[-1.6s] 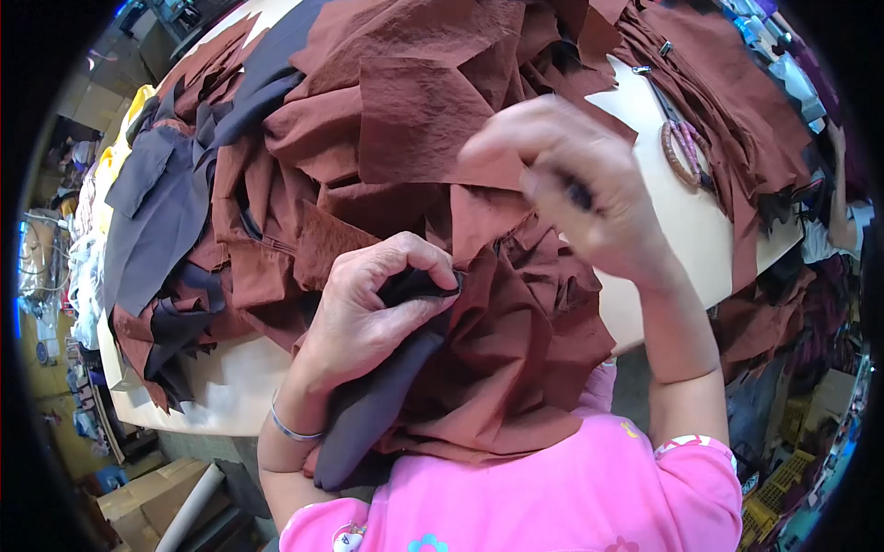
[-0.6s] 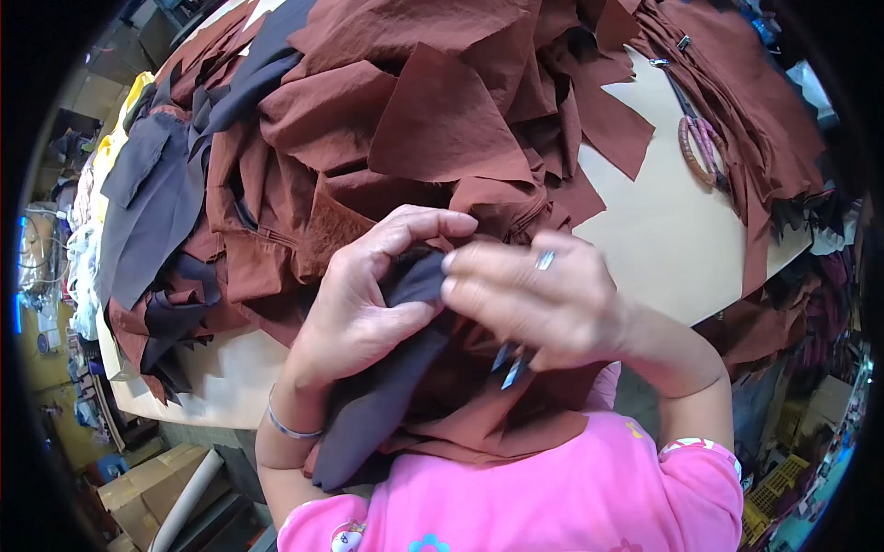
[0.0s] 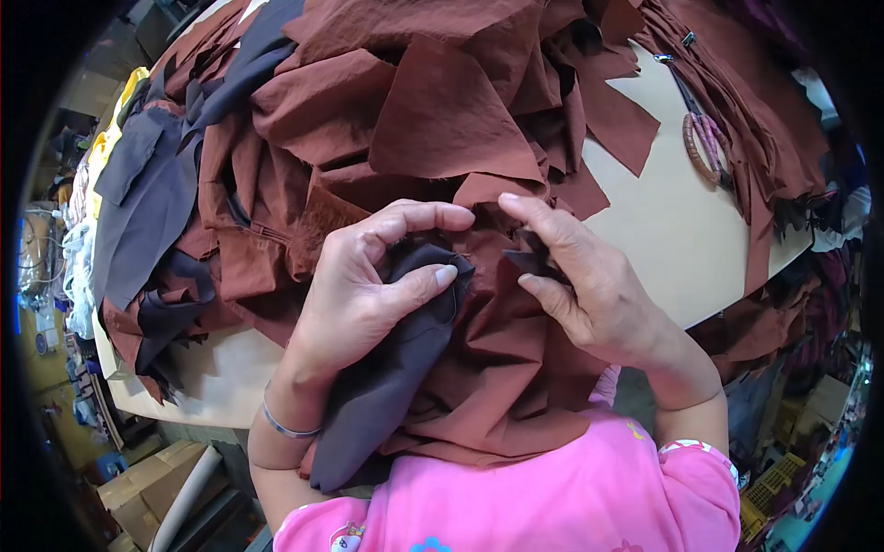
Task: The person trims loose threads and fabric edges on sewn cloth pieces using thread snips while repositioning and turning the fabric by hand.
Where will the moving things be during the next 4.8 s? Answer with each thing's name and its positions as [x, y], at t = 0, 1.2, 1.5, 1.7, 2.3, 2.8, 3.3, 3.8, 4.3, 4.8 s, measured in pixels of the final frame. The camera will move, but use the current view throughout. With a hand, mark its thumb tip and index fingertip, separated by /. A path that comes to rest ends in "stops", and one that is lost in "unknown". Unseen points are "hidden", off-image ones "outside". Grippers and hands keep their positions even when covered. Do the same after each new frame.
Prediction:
black thread snips: [530, 264] [503, 248] [502, 248] [495, 252] [488, 256] [528, 216] [497, 200] [552, 240] [450, 279] [429, 336]
brown garment with dark gray lining: [463, 283] [473, 272] [474, 272] [475, 273] [474, 275] [480, 272] [477, 269] [470, 239] [273, 52] [283, 121]
left hand: [451, 277]/[463, 227] [458, 274]/[476, 208] [460, 275]/[477, 209] [462, 280]/[480, 213] [463, 282]/[487, 218] [477, 277]/[439, 206] [470, 282]/[425, 220] [446, 329]/[464, 319] unknown
right hand: [523, 278]/[509, 198] [521, 259]/[520, 224] [517, 259]/[515, 219] [522, 265]/[511, 222] [522, 264]/[516, 231] [506, 238]/[483, 195] [466, 223]/[477, 214] [504, 229]/[491, 196] [442, 266]/[401, 104] outside

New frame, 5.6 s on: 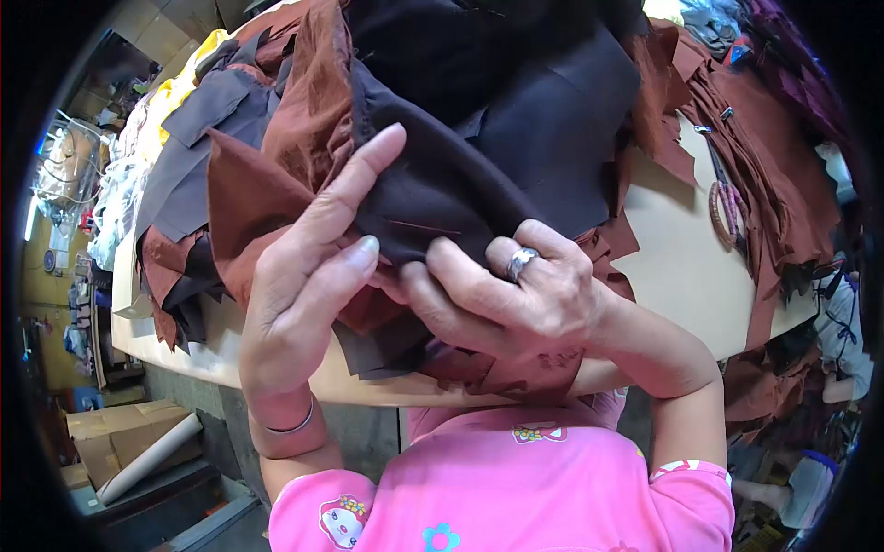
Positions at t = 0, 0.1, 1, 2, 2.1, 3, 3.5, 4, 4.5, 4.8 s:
black thread snips: [474, 364] [469, 372] [578, 214] [485, 206] [470, 195] [520, 236] [524, 254] [499, 276] [491, 276] [489, 279]
brown garment with dark gray lining: [428, 172] [425, 177] [451, 169] [426, 197] [420, 195] [466, 181] [457, 179] [466, 180] [464, 182] [471, 196]
left hand: [359, 241]/[379, 142] [362, 252]/[385, 149] [436, 277]/[428, 201] [428, 302]/[449, 278] [431, 289]/[453, 262] [471, 307]/[460, 209] [468, 309]/[457, 213] [481, 312]/[469, 217] [482, 321]/[477, 223] [485, 321]/[481, 225]
right hand: [450, 277]/[415, 266] [461, 298]/[441, 295] [539, 171]/[517, 150] [466, 198]/[450, 176] [453, 201]/[441, 175] [507, 262]/[481, 216] [531, 281]/[516, 221] [542, 305]/[527, 248] [530, 303]/[519, 250] [536, 302]/[519, 254]

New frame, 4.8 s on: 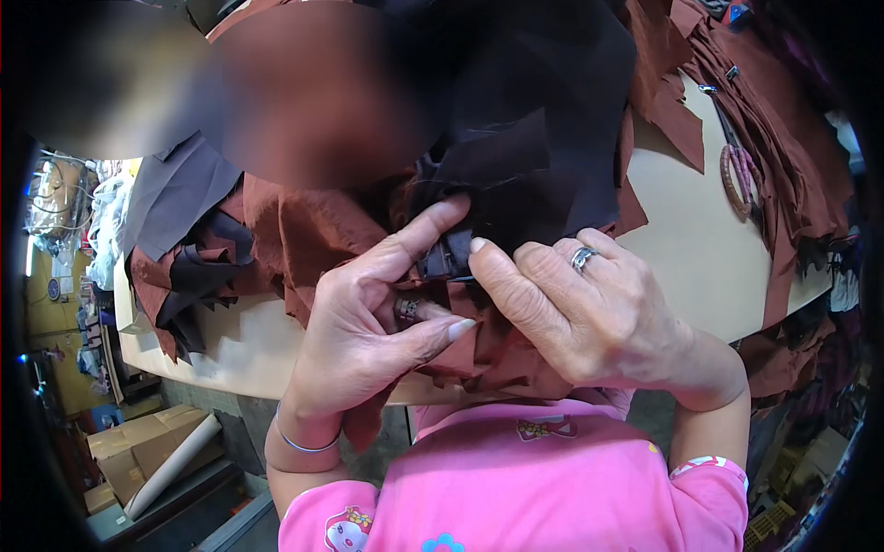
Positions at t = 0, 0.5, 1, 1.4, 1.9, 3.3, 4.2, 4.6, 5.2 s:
black thread snips: [466, 279] [476, 277] [609, 248] [697, 308] [787, 309] hidden [569, 299] [611, 307] [580, 335]
brown garment with dark gray lining: [435, 179] [439, 176] [426, 173] [507, 173] [554, 216] [584, 57] [536, 75] [561, 96] [529, 112]
left hand: [463, 330]/[453, 212] [471, 338]/[454, 214] [451, 288]/[452, 215] [384, 359]/[449, 288] [238, 67]/[272, 32] [407, 10]/[403, 69] [362, 42]/[340, 63] [498, 145]/[532, 98] [375, 46]/[368, 30]
right hand: [525, 302]/[499, 246] [519, 303]/[498, 248] [526, 274]/[546, 137] [673, 309]/[652, 292] [745, 303]/[740, 249] unknown

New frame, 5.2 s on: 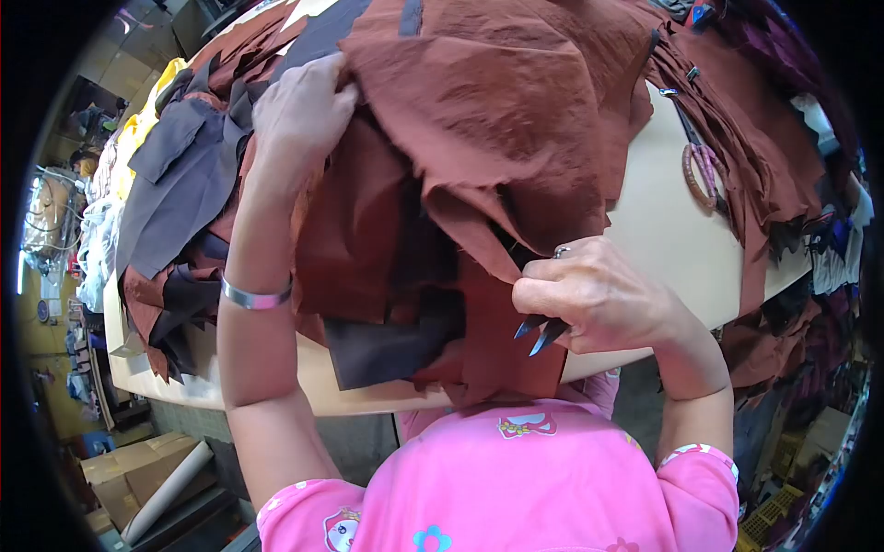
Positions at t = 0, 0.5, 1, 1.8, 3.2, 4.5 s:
black thread snips: [543, 328] [499, 376] [650, 286] [645, 193] [520, 337] [534, 245]
brown garment with dark gray lining: [483, 131] [462, 159] [454, 183] [496, 166] [501, 173] [493, 172]
left hand: [350, 77]/[344, 62] [412, 204]/[416, 183] [394, 200]/[406, 149] [438, 245]/[449, 203] [455, 242]/[487, 204] [481, 257]/[487, 200]
right hand: [554, 320]/[538, 306] [509, 369]/[501, 349] [577, 318]/[618, 302] [579, 198]/[574, 141] [516, 309]/[478, 276] [529, 265]/[526, 207]

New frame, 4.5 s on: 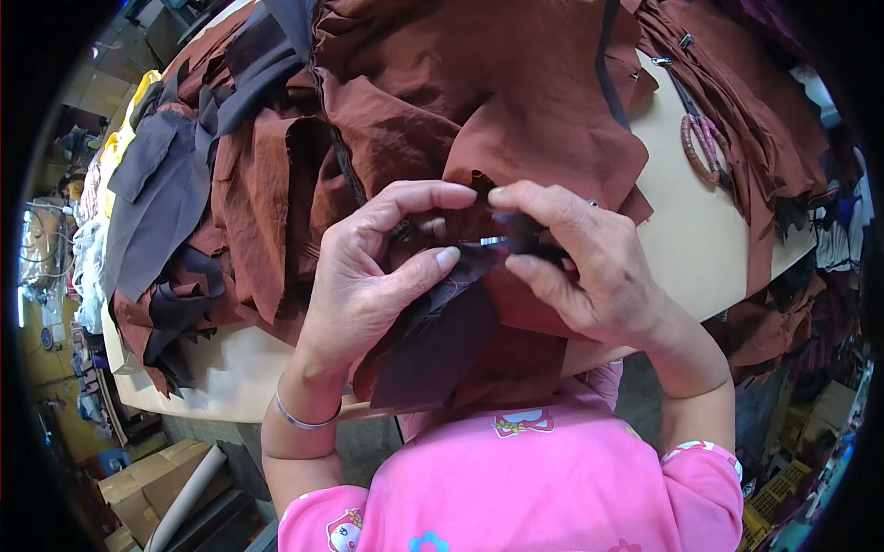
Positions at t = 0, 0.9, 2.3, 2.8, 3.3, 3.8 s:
black thread snips: [517, 240] [491, 234] [517, 186] [564, 164] [744, 72] [652, 239]
brown garment with dark gray lining: [463, 159] [465, 161] [457, 164] [459, 164] outside [429, 90]
left hand: [455, 258]/[459, 192] [466, 263]/[476, 185] [482, 270]/[430, 194] [425, 346]/[465, 343] unknown
right hand: [512, 262]/[504, 198] [521, 247]/[505, 206] [488, 229]/[476, 195] [491, 185]/[491, 174] [686, 47]/[659, 13] [576, 225]/[582, 132]

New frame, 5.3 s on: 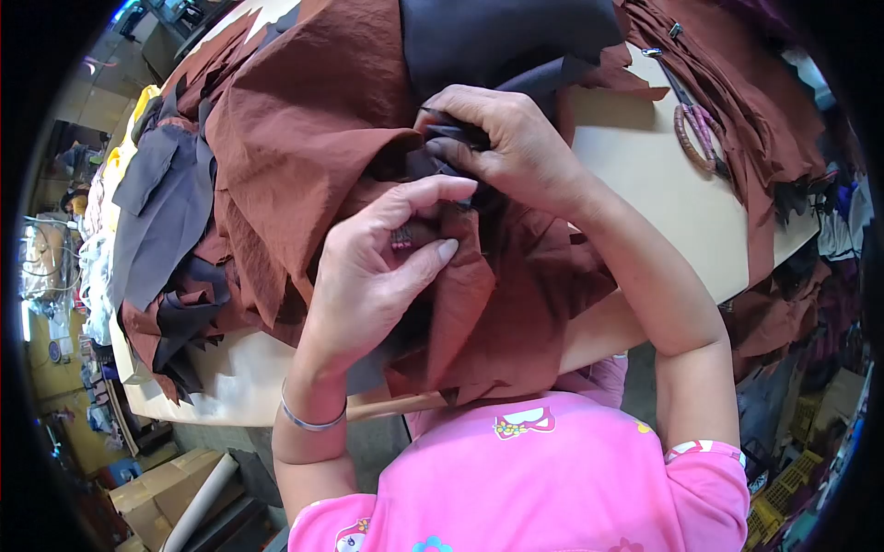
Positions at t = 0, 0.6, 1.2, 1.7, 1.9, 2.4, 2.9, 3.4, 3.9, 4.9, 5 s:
black thread snips: [457, 131] [508, 264] [476, 386] [532, 164] [492, 229] [485, 234] [480, 235] [481, 234] [536, 212] [445, 176] [472, 162]
brown garment with dark gray lining: [394, 131] [403, 143] [403, 140] [397, 132] [400, 134] [408, 134] [409, 137] [413, 139] [408, 140] [437, 72] [439, 71]
left hand: [458, 242]/[459, 210] [445, 234]/[441, 171] [461, 245]/[464, 206] [461, 253]/[457, 192] [465, 251]/[461, 190] [468, 253]/[466, 194] [474, 264]/[473, 196] [476, 257]/[475, 195] [477, 262]/[464, 213] [544, 294]/[556, 273] [543, 294]/[554, 274]
right hand: [436, 147]/[427, 121] [461, 270]/[483, 247] [453, 366]/[485, 345] [514, 200]/[499, 151] [524, 254]/[502, 198] [526, 265]/[506, 210] [526, 272]/[498, 210] [527, 270]/[502, 210] [538, 234]/[531, 178] [455, 191]/[426, 97] [486, 152]/[471, 104]

